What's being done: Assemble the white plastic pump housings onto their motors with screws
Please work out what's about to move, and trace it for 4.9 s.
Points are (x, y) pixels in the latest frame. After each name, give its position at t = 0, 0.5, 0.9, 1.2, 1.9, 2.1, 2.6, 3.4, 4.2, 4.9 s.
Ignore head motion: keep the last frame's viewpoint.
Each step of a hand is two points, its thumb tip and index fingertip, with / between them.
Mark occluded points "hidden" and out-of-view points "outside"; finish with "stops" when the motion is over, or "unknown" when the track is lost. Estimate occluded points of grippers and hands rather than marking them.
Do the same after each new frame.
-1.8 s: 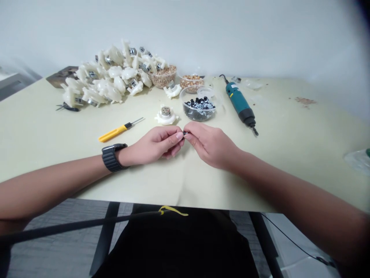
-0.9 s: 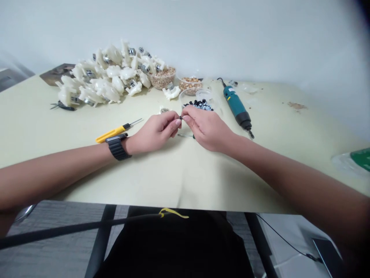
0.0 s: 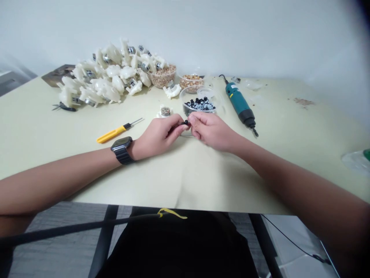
small black clamp with screw: (187, 123) (186, 130) (182, 121) (186, 118) (190, 116) (190, 116) (190, 119) (182, 126) (183, 127) (185, 126)
white pump housing with motor: (165, 113) (165, 113) (165, 113) (165, 113) (167, 118) (167, 117) (167, 118) (167, 123) (168, 124) (173, 122)
left hand: (185, 128)/(177, 134) (188, 134)/(179, 139) (186, 126)/(176, 134) (176, 111)/(168, 124) (166, 132)/(172, 106) (165, 133)/(171, 103) (170, 129)/(170, 108) (175, 134)/(174, 115) (178, 135)/(170, 117) (180, 136)/(180, 111)
right hand: (186, 118)/(193, 129) (187, 123)/(199, 136) (180, 122)/(185, 123) (184, 119)/(188, 118) (191, 117)/(191, 115) (191, 117)/(191, 116) (188, 122)/(186, 117) (184, 130)/(181, 124) (183, 133)/(180, 127) (183, 132)/(182, 129)

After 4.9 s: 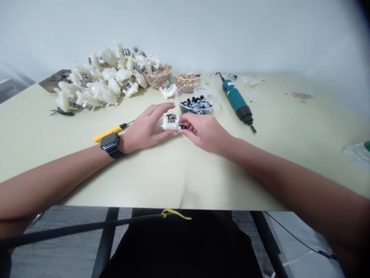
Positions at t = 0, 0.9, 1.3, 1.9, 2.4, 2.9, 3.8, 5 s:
small black clamp with screw: (182, 126) (173, 117) (168, 110) (172, 114) (167, 117) (163, 115) (163, 116) (163, 127)
white pump housing with motor: (170, 122) (165, 117) (179, 123) (184, 121) (182, 124) (176, 126) (171, 130) (164, 145)
green-handled screwdriver: (188, 126) (188, 126) hidden hidden hidden (187, 113) (196, 115) (191, 133)
left hand: (177, 136)/(177, 111) (177, 124)/(172, 114) (174, 118)/(172, 107) (173, 120)/(168, 115) (176, 124)/(166, 116) (171, 120)/(165, 114) (168, 124)/(166, 116) (167, 136)/(167, 129)
right hand: (181, 132)/(179, 128) (174, 133)/(171, 115) (171, 133)/(166, 110) (184, 126)/(170, 113) (182, 130)/(168, 114) (184, 120)/(177, 112) (197, 119)/(196, 120) (187, 139)/(194, 135)

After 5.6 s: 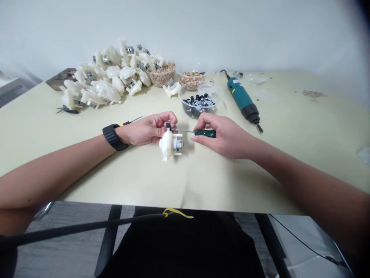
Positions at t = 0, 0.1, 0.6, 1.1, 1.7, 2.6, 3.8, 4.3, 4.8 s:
small black clamp with screw: (168, 126) (168, 125) (168, 122) (169, 121) (168, 122) (168, 123) (175, 114) stops
white pump housing with motor: (171, 144) (171, 144) (171, 140) (170, 139) (169, 141) (169, 142) (177, 128) (173, 128) (173, 130)
green-handled screwdriver: (196, 132) (196, 131) (194, 129) (189, 127) (194, 128) (194, 130) (194, 128) (200, 122) (198, 124)
left hand: (171, 133)/(171, 127) (170, 132)/(171, 127) (172, 130)/(172, 123) (172, 129)/(171, 123) (172, 131)/(170, 124) (171, 133)/(170, 125) (186, 140)/(184, 126) (177, 144)/(183, 126) (177, 144)/(185, 129)
right hand: (191, 139)/(199, 134) (192, 137)/(200, 134) (187, 136)/(199, 130) (183, 127)/(194, 139) (185, 131)/(195, 135) (183, 132)/(195, 140) (180, 137)/(184, 129) (194, 124)/(197, 129) (193, 125)/(194, 131)

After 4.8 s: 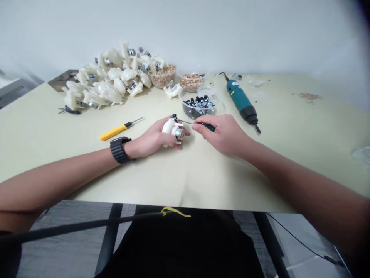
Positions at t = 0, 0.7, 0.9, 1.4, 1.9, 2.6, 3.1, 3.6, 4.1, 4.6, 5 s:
left hand: (177, 144)/(185, 129) (180, 146)/(178, 127) (180, 143)/(179, 127) (179, 145)/(181, 129) (179, 144)/(182, 129) (169, 143)/(180, 126) (168, 143)/(180, 128) (171, 143)/(180, 131) (176, 146)/(184, 135) (178, 147)/(184, 134) (179, 148)/(182, 130)
right hand: (193, 125)/(194, 131) (191, 125)/(198, 137) (189, 126)/(193, 132) (193, 126)/(196, 133) (192, 126)/(198, 132) (198, 127)/(199, 126) (197, 128)/(196, 127) (198, 128)/(202, 128) (193, 127)/(202, 135) (195, 129)/(202, 136) (191, 129)/(201, 139)

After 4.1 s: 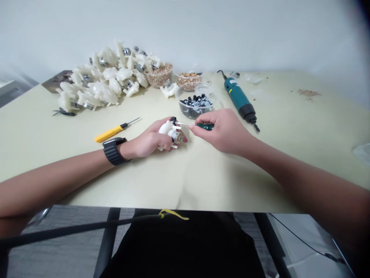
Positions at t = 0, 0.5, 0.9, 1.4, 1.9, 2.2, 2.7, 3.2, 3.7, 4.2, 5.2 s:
green-handled screwdriver: (197, 126) (191, 127) (195, 127) (198, 120) (195, 123) (195, 124) (195, 126) (189, 127) (194, 128) (194, 126) (190, 125)
left hand: (173, 147)/(182, 135) (176, 148)/(182, 135) (177, 149)/(180, 131) (167, 145)/(175, 125) (166, 143)/(175, 127) (167, 143)/(176, 127) (168, 145)/(177, 129) (173, 147)/(177, 130) (170, 146)/(178, 132) (176, 145)/(179, 131) (176, 143)/(179, 130)
right hand: (191, 127)/(200, 135) (193, 129)/(201, 136) (188, 129)/(199, 139) (197, 125)/(198, 125) (195, 128)/(196, 129) (195, 128)/(195, 129) (193, 131)/(201, 131) (190, 129)/(201, 133) (190, 127)/(196, 132) (188, 126)/(193, 137) (188, 128)/(195, 136)

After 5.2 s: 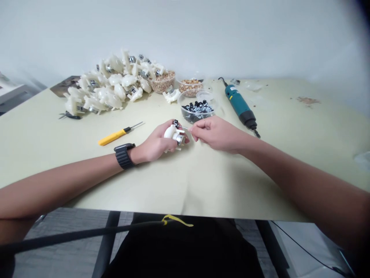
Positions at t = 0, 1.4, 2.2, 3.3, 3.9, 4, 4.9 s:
green-handled screwdriver: (191, 130) (199, 126) (197, 128) (196, 133) (196, 131) (191, 132) (201, 126)
left hand: (178, 148)/(181, 134) (171, 147)/(180, 131) (166, 145)/(178, 134) (172, 149)/(182, 137) (173, 150)/(182, 139) (174, 150)/(182, 138) (168, 146)/(180, 131)
right hand: (189, 133)/(197, 141) (198, 131)/(198, 132) (197, 133)/(195, 132) (192, 133)/(203, 138) (193, 133)/(201, 136) (193, 134)/(200, 139) (195, 130)/(197, 132)

